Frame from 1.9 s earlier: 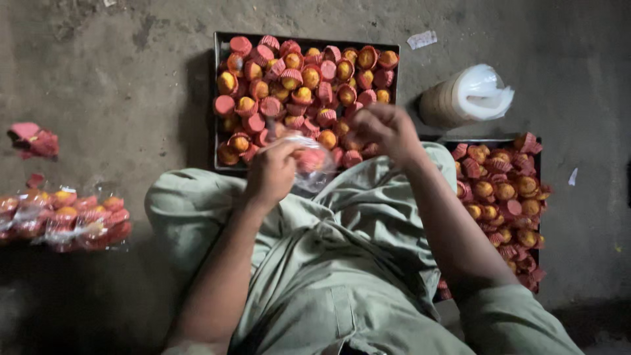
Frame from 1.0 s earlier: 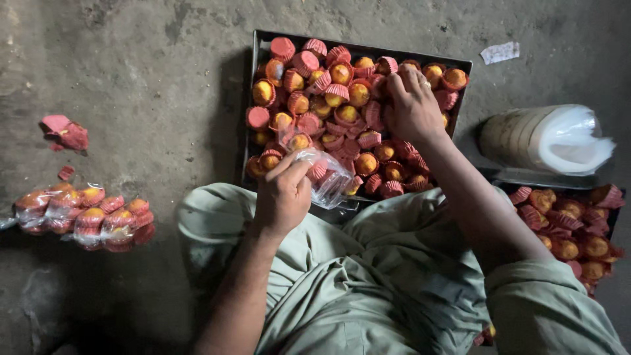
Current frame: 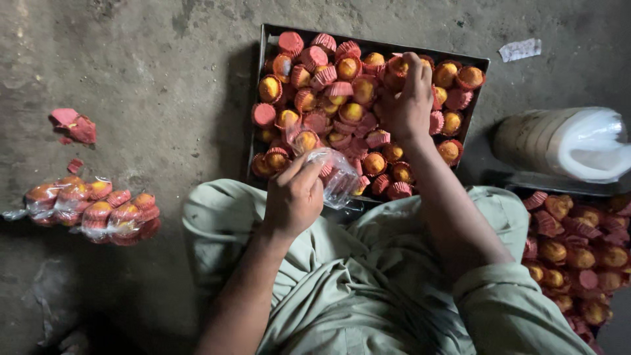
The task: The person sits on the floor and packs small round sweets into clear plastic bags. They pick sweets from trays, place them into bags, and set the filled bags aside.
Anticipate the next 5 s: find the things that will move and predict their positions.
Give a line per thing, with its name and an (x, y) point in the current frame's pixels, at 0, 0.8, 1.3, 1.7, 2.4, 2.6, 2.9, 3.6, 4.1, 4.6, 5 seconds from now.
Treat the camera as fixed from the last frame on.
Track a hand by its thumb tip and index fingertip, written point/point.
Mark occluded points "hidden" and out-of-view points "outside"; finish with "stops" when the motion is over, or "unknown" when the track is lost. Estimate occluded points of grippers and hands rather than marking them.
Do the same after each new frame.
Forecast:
clear plastic bag of sweets: (335, 177) (385, 241) (418, 242) (438, 248) (462, 284) (436, 252) (382, 287) (430, 222) (458, 245) (454, 248) (418, 266)
left hand: (313, 172)/(325, 155) (382, 227)/(412, 207) (523, 315)/(541, 305) (518, 338)/(531, 333) (474, 286)/(483, 282) (432, 255)/(444, 247) (369, 298)/(367, 280) (410, 259)/(413, 258) (465, 293)/(496, 258) (456, 287)/(492, 273) (426, 306)/(445, 305)
right hand: (384, 91)/(406, 57) (395, 247)/(393, 231) (464, 268)/(457, 254) (488, 285)/(496, 281) (494, 311)/(496, 312) (461, 275)/(473, 261) (398, 303)/(389, 291) (430, 282)/(433, 257) (494, 275)/(507, 265) (461, 298)/(454, 279) (448, 318)/(437, 310)

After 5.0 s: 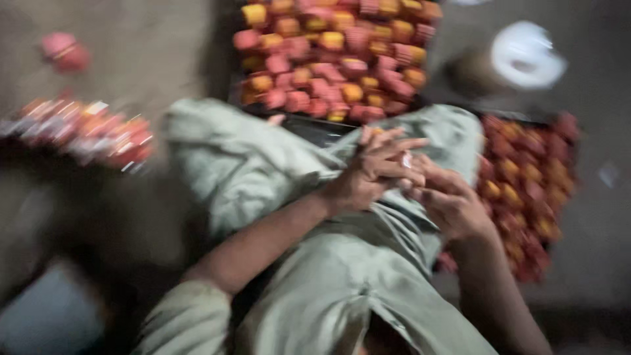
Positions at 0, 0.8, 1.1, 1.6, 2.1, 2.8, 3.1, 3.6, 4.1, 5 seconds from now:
clear plastic bag of sweets: (392, 158) (160, 149) (160, 155) stops
clear plastic bag of sweets: hidden hidden hidden (342, 137) (334, 140) (316, 139) (313, 134) (337, 112) (327, 158) (331, 135)
left hand: (399, 189)/(414, 181) (143, 142)/(138, 141) (151, 117)/(129, 104) (328, 132)/(329, 125) (322, 138)/(314, 136) (317, 105)/(302, 117) (303, 89)/(303, 113) (284, 92)/(283, 89) (328, 133)/(327, 129) (320, 120)/(315, 121)
right hand: (417, 193)/(408, 188) (347, 164)/(345, 152) (336, 154)/(334, 147) (365, 122)/(366, 124) (344, 147)/(344, 149) (374, 100)/(383, 92) (335, 118)/(335, 118) (400, 96)/(404, 99) (352, 149)/(348, 138) (347, 145)/(352, 141)

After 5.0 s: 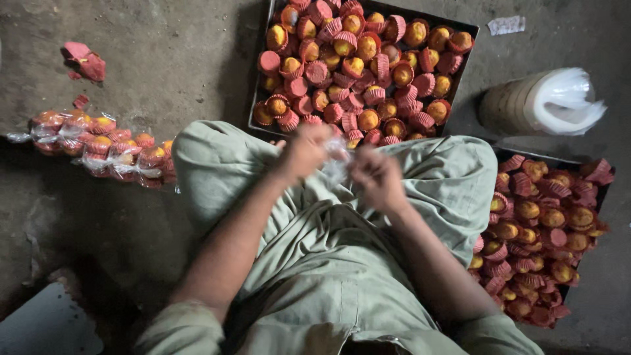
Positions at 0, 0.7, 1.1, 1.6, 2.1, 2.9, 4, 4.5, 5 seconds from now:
clear plastic bag of sweets: (336, 161) (337, 161) (243, 0) (283, 22) (329, 28) (340, 107) (365, 159) (344, 139) (275, 66)
handful of sweets in red paper cups: hidden hidden hidden (342, 80) (357, 90) (383, 160) hidden (340, 136) (275, 69)
left hand: (326, 143)/(321, 145) (361, 181)/(368, 172) (253, 27)/(236, 8) (298, 73)/(288, 40) (330, 85)/(344, 66) (348, 144)/(363, 128) (369, 153)/(401, 145) (332, 128)/(348, 109) (256, 80)/(261, 42)
right hand: (353, 173)/(358, 170) (344, 182)/(346, 158) (352, 96)/(356, 90) (331, 93)/(345, 71) (339, 104)/(368, 89) (357, 174)/(401, 148) (361, 156)/(356, 148) (367, 124)/(358, 110) (360, 39)/(359, 26)

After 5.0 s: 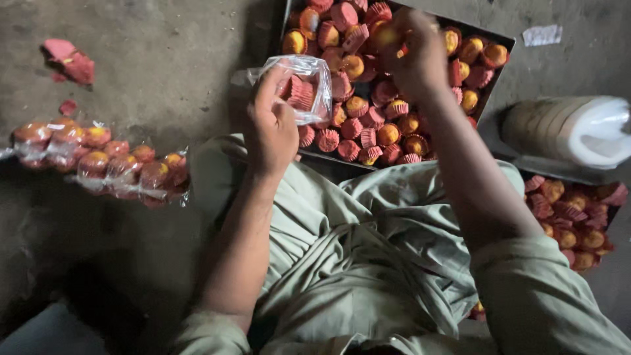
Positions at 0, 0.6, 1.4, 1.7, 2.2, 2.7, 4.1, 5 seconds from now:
clear plastic bag of sweets: (299, 90) (309, 99) (319, 96) (322, 99) (323, 100) (345, 125) (394, 192) (457, 228)
handful of sweets in red paper cups: (299, 93) (308, 102) (319, 98) (321, 99) (322, 100) (342, 125) (389, 193) hidden
handful of sweets in red paper cups: (389, 39) (395, 54) (433, 69) (432, 73) (426, 70) (526, 179) (480, 223) hidden
left hand: (277, 104)/(285, 64) (287, 109)/(297, 72) (296, 106)/(306, 69) (297, 108)/(309, 68) (297, 110)/(307, 70) (315, 126)/(335, 94) (375, 189)/(414, 164) (552, 308)/(558, 309)
right hand: (387, 49)/(389, 37) (376, 75)/(381, 53) (421, 66)/(454, 60) (421, 78)/(450, 65) (399, 78)/(445, 65) (484, 189)/(548, 177) (450, 240)/(507, 221) (465, 238)/(471, 232)

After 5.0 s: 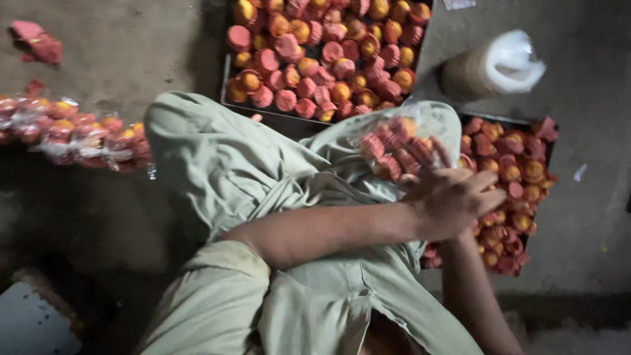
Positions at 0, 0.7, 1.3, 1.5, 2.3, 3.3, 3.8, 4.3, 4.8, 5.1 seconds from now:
clear plastic bag of sweets: (399, 146) (391, 163) (369, 150) (337, 175) (401, 138) (417, 178) (348, 158) (185, 165) (145, 138) (138, 138)
left hand: (484, 196)/(489, 195) (457, 213)/(462, 209) (356, 150)/(357, 141) (321, 185)/(317, 167) (391, 164)/(393, 148) (416, 206)/(445, 171) (368, 186)/(379, 178) (152, 164)/(161, 148) (131, 143)/(138, 144) (140, 132)/(138, 132)
right hand: (408, 156)/(414, 152) (417, 231)/(415, 214) (390, 171)/(396, 165) (358, 167)/(348, 174) (397, 172)/(407, 145) (425, 211)/(415, 192) (384, 192)/(360, 166) (307, 166)/(289, 136) (327, 193)/(319, 176) (363, 160)/(363, 139)

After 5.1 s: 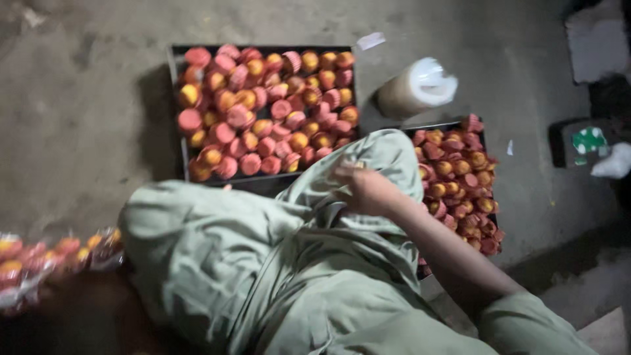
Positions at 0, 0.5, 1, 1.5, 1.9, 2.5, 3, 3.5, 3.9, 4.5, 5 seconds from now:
empty clear plastic bag: hidden (444, 82) (472, 74) (297, 194) (279, 186) (218, 168) (238, 184) (246, 190) (288, 198) (281, 175) (274, 151)
left hand: (104, 243)/(101, 244) (163, 187)/(153, 188) (184, 166)/(161, 161) (282, 190)/(278, 187) (269, 202)/(275, 180) (183, 154)/(187, 155) (211, 143)/(213, 144) (203, 150)/(205, 153) (277, 169)/(274, 166) (251, 170)/(252, 172) (223, 147)/(225, 144)
right hand: (339, 200)/(333, 181) (419, 84)/(420, 88) (459, 82)/(462, 94) (325, 187)/(334, 188) (294, 204)/(289, 189) (274, 204)/(280, 198) (278, 197)/(276, 193) (260, 184)/(273, 186) (293, 186)/(286, 173) (302, 156)/(297, 156) (320, 126)/(328, 112)

